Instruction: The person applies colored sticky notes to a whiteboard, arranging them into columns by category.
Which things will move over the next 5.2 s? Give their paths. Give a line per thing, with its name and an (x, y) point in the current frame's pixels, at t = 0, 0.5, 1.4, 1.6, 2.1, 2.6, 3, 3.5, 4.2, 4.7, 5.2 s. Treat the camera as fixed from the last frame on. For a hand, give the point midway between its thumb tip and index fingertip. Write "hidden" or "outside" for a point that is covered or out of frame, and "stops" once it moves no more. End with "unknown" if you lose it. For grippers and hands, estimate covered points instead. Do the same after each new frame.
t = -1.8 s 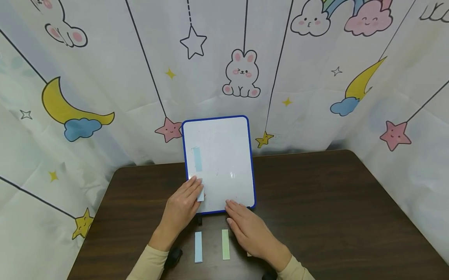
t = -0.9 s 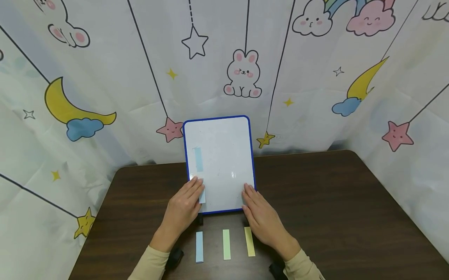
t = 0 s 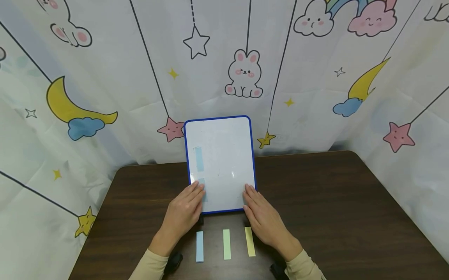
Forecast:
left hand: (204, 198) (206, 198) (206, 196) (206, 197) (214, 206) (228, 230) (233, 246) (231, 251) (231, 248) (231, 248) (229, 245)
right hand: (245, 201) (246, 201) (247, 201) (247, 201) (244, 207) (242, 229) (235, 244) (231, 252) stops

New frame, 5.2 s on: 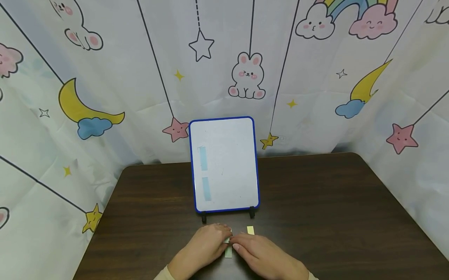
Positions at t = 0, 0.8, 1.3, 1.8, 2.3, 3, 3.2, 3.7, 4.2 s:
light green sticky note: (229, 237) (230, 235) (229, 235) (229, 235) (229, 233) (228, 229) (228, 227) (228, 225) (228, 220)
left hand: (231, 243) (231, 242) (231, 242) (230, 241) (228, 238) (229, 232) (229, 229) (230, 226) (229, 221)

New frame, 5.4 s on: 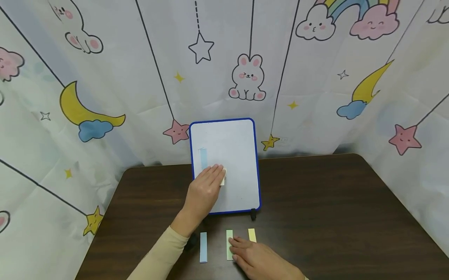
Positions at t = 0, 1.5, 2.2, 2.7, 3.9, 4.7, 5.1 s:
light green sticky note: (223, 178) (221, 160) stops
left hand: (224, 177) (222, 158) (223, 159) (223, 160) (222, 160) (224, 164) (224, 168)
right hand: (231, 254) (231, 252) (230, 255) (230, 248) (247, 199) unknown

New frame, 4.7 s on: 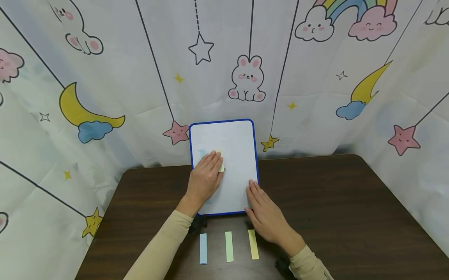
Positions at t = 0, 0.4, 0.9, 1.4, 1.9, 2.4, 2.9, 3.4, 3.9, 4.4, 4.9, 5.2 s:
left hand: (224, 165) (224, 169) (224, 172) (224, 171) (223, 181) (227, 206) (234, 246) (234, 255) (234, 254) (232, 249) stops

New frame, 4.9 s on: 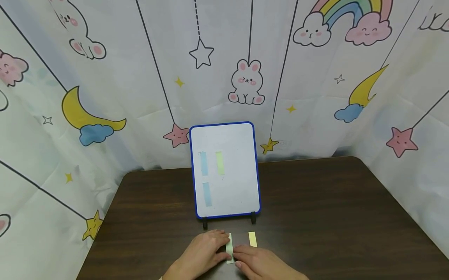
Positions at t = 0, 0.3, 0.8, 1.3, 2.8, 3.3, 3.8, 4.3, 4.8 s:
light green sticky note: (229, 247) (228, 245) (229, 241) (229, 240) (228, 238) (227, 236) (226, 233) (227, 230) (222, 215)
left hand: (233, 252) (234, 251) (230, 247) (231, 248) (230, 239) (229, 236) (229, 233) (229, 231) (223, 216)

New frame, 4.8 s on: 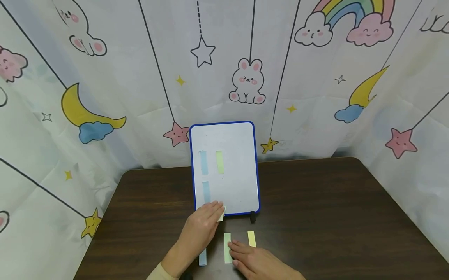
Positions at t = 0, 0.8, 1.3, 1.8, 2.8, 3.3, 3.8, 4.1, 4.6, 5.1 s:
light green sticky note: (222, 215) (222, 196) stops
left hand: (222, 215) (223, 196) (222, 189) (224, 192) stops
right hand: (231, 259) (231, 258) (231, 259) (231, 259) (231, 258) (231, 258) (230, 257) (232, 247) (246, 213) (251, 201)

